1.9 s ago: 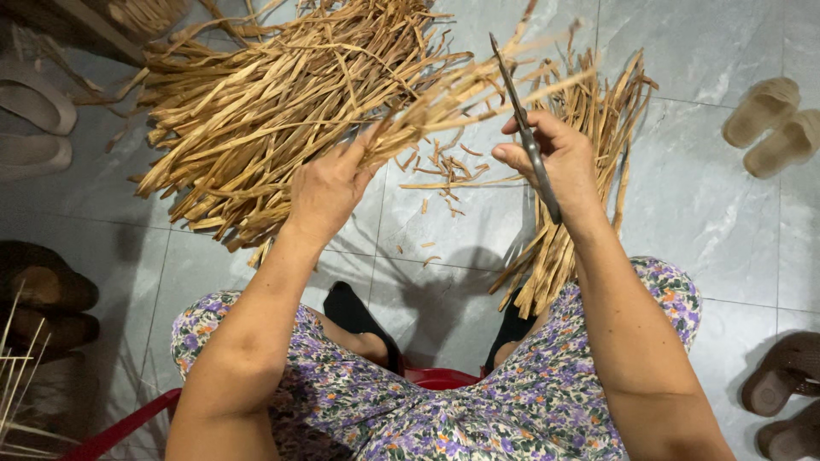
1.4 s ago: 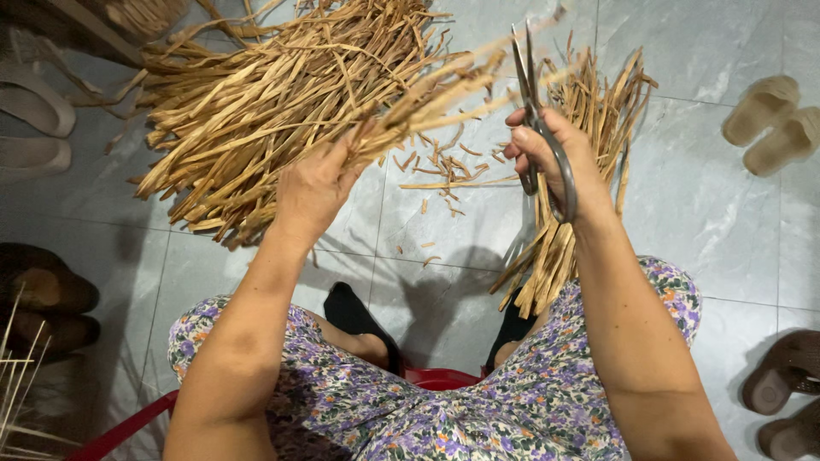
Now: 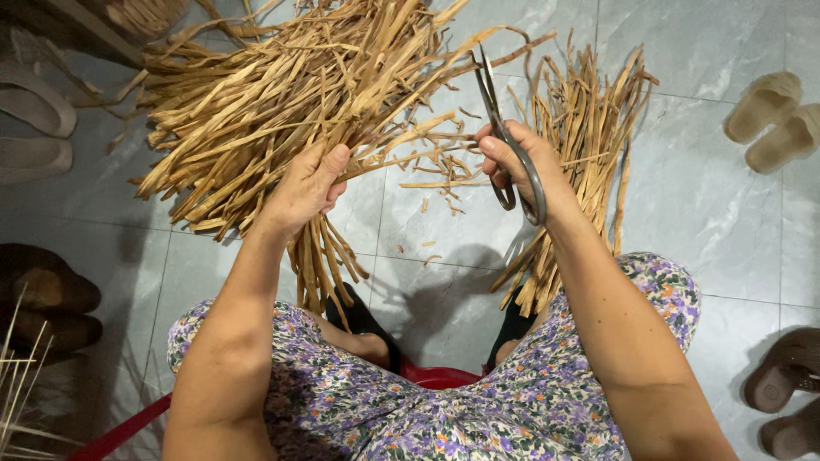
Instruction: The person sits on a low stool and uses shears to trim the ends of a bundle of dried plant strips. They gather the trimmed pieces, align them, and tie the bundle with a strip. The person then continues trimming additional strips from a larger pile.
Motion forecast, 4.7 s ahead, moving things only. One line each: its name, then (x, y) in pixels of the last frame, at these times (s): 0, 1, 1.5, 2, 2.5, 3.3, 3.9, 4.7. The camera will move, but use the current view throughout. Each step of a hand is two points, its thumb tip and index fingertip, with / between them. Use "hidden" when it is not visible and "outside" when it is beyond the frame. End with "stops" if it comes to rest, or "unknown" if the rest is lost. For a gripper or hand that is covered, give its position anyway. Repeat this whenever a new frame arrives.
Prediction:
large metal shears: (501, 133) (513, 121) (511, 133) (482, 143) (418, 190) (596, 153) outside (812, 189)
bundle of dried plant strips: (343, 141) (329, 143) (281, 142) (279, 145) (372, 142) (554, 183) (610, 137) (581, 204)
left hand: (343, 148)/(352, 164) (330, 149)/(344, 165) (269, 112)/(309, 121) (255, 93)/(298, 108) (331, 73)/(378, 68) (562, 252)/(557, 205) (633, 148)/(626, 140) (591, 255)/(566, 253)
right hand: (485, 140)/(482, 141) (517, 109)/(494, 122) (499, 123)/(490, 130) (456, 152)/(464, 131) (395, 223)/(403, 158) (548, 132)/(564, 118) outside outside

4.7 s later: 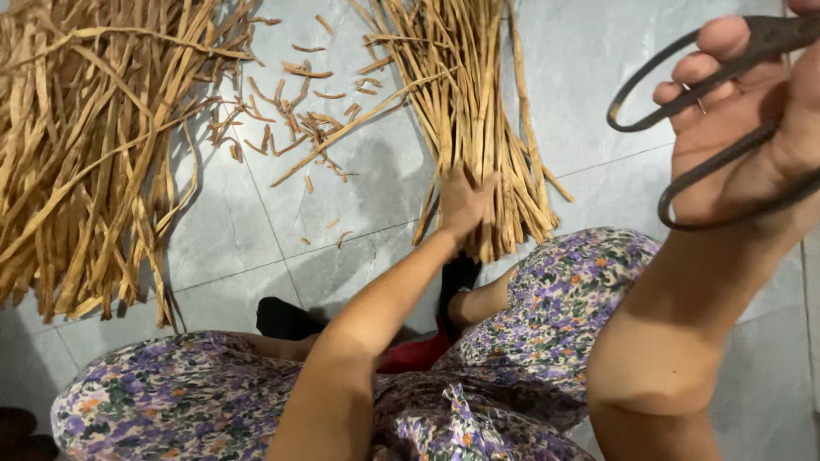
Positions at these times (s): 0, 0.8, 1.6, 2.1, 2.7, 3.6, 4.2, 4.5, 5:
large metal shears: (730, 96) (695, 82) (654, 78) (585, 78) (545, 58) (509, 59) (503, 49) (528, 47) (542, 45)
bundle of dried plant strips: hidden hidden hidden hidden hidden (180, 199) (221, 196) (92, 177) (117, 196)
left hand: (496, 179)/(471, 179) (301, 149)/(301, 149) (438, 170)/(416, 157) (122, 225)/(57, 218) (137, 211)/(74, 204) (157, 174)/(107, 165) (247, 222)/(204, 209) (130, 209)/(108, 201) (171, 206)/(151, 207)
right hand: (794, 67)/(743, 54) (739, 42)/(703, 34) (683, 32)/(664, 28) (616, 40)/(600, 36) (583, 20)/(545, 35) (532, 44)/(522, 25) (497, 45)/(494, 21) (512, 37)/(510, 13) (529, 40)/(526, 15)

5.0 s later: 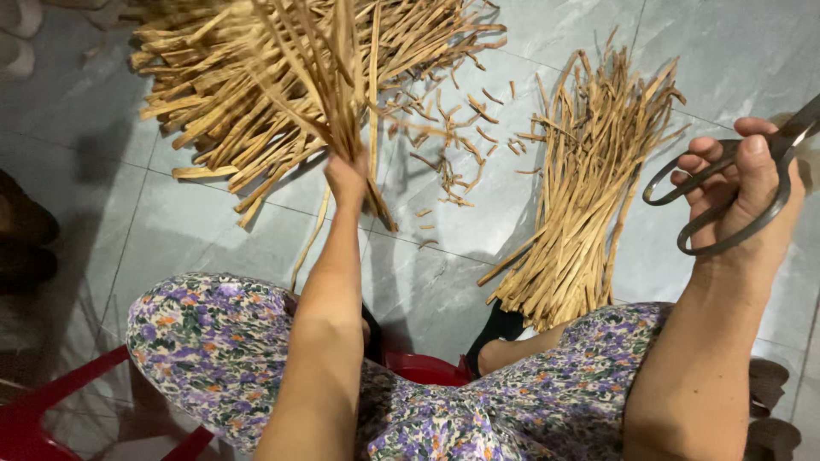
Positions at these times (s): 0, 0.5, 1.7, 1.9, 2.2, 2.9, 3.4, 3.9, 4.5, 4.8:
large metal shears: (750, 160) (638, 143) (535, 136) (553, 106) (593, 101) (684, 203) (695, 172) (595, 175) (556, 164) (586, 185)
bundle of dried plant strips: (340, 115) (389, 80) (484, 136) (473, 130) (501, 128) (417, 55) (412, 38) (413, 31) (413, 31) (431, 46)
left hand: (365, 143)/(347, 136) (413, 82)/(409, 79) (524, 140)/(557, 100) (514, 117)/(525, 90) (541, 137)/(544, 115) outside/(423, 5) outside outside outside outside
right hand: (750, 151)/(742, 143) (598, 149)/(620, 119) (498, 150)/(515, 103) (518, 125)/(525, 92) (558, 101)/(567, 77) (600, 193)/(657, 164) (612, 160)/(675, 137) (542, 178)/(598, 143) (515, 183)/(564, 149) (541, 167)/(587, 137)

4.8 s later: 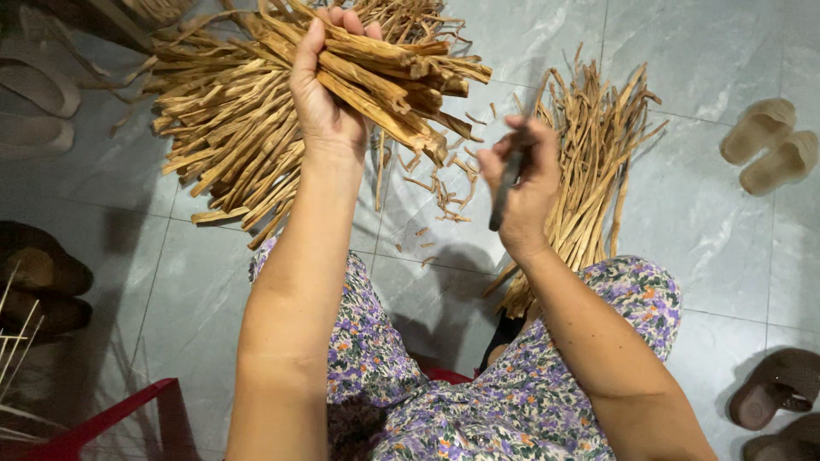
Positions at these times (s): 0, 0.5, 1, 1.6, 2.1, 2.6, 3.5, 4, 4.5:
large metal shears: (512, 160) (497, 146) (476, 148) (472, 245) (465, 302) (516, 203) (543, 174) (592, 152) (587, 148)
bundle of dried plant strips: (365, 70) (397, 79) (438, 107) (388, 112) (370, 117) (352, 117) (399, 130) (405, 143) (390, 142)
left hand: (313, 23)/(322, 14) (375, 41)/(384, 42) (460, 105)/(467, 102) (392, 64)/(400, 54) (354, 41)/(382, 41) (360, 65)/(384, 77) (440, 134)/(439, 130) (430, 172)/(434, 157) (412, 157)/(408, 157)
right hand: (472, 152)/(503, 120) (488, 155)/(509, 125) (455, 183)/(483, 125) (441, 250)/(453, 195) (436, 308)/(438, 267) (490, 225)/(504, 185) (515, 196)/(527, 164) (559, 169)/(576, 136) (551, 169)/(567, 142)

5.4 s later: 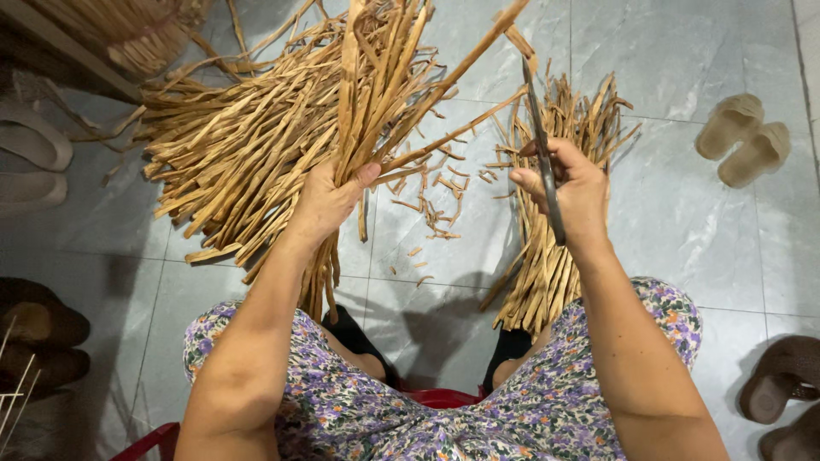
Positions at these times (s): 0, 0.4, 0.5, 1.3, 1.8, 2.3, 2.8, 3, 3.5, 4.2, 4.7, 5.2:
large metal shears: (542, 149) (561, 142) (566, 139) (512, 162) (506, 164) (519, 162) (518, 165) (517, 165) (528, 163) (533, 164) (527, 163) (583, 141)
bundle of dried plant strips: (348, 160) (346, 157) (345, 157) (388, 173) (386, 176) (382, 176) (391, 182) (388, 182) (367, 172) (358, 170) (368, 183) (359, 179)
left hand: (377, 167)/(377, 165) (372, 166)/(369, 167) (372, 166)/(368, 166) (406, 187)/(399, 176) (393, 183)/(389, 166) (390, 183)/(386, 170) (396, 198)/(391, 176) (392, 193)/(388, 176) (376, 184)/(370, 166) (369, 182)/(352, 161) (373, 199)/(364, 164) (360, 199)/(348, 174)
right hand: (512, 174)/(527, 152) (526, 161)/(540, 142) (524, 164)/(539, 140) (484, 187)/(498, 159) (481, 190)/(493, 157) (490, 187)/(501, 156) (491, 187)/(498, 160) (489, 188)/(497, 165) (502, 182)/(507, 161) (507, 180)/(512, 168) (504, 178)/(506, 166) (555, 153)/(553, 138)

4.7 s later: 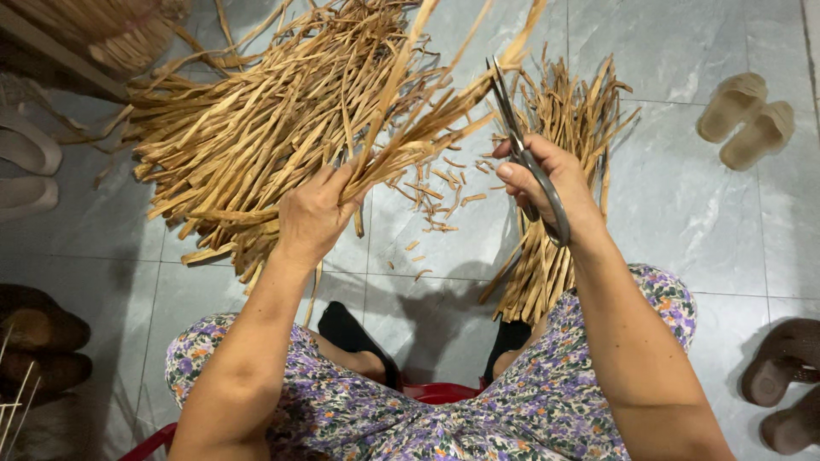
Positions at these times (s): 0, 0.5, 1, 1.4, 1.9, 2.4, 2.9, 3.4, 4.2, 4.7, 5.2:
large metal shears: (521, 154) (578, 129) (591, 137) (599, 139) (609, 145) (603, 125) (541, 134) (429, 245) (424, 322) stops
bundle of dried plant strips: (361, 179) (352, 176) (361, 226) (361, 228) (357, 237) (344, 226) (361, 236) (253, 185) (395, 198) (576, 222) (540, 250)
left hand: (367, 196)/(357, 160) (354, 196)/(341, 171) (362, 245)/(363, 214) (358, 245)/(356, 221) (352, 256)/(345, 239) (339, 246)/(335, 230) (351, 254)/(345, 242) (268, 152)/(271, 163) (410, 134)/(401, 150) (518, 151)/(505, 133) (527, 265)/(491, 254)
right hand: (499, 170)/(500, 158) (549, 143)/(547, 128) (590, 160)/(555, 124) (605, 171)/(562, 141) (615, 177)/(570, 140) (597, 142)/(575, 132) (519, 154)/(512, 138) (418, 262)/(432, 245) (395, 293)/(420, 226) (585, 202)/(596, 188) (576, 239)/(603, 239)

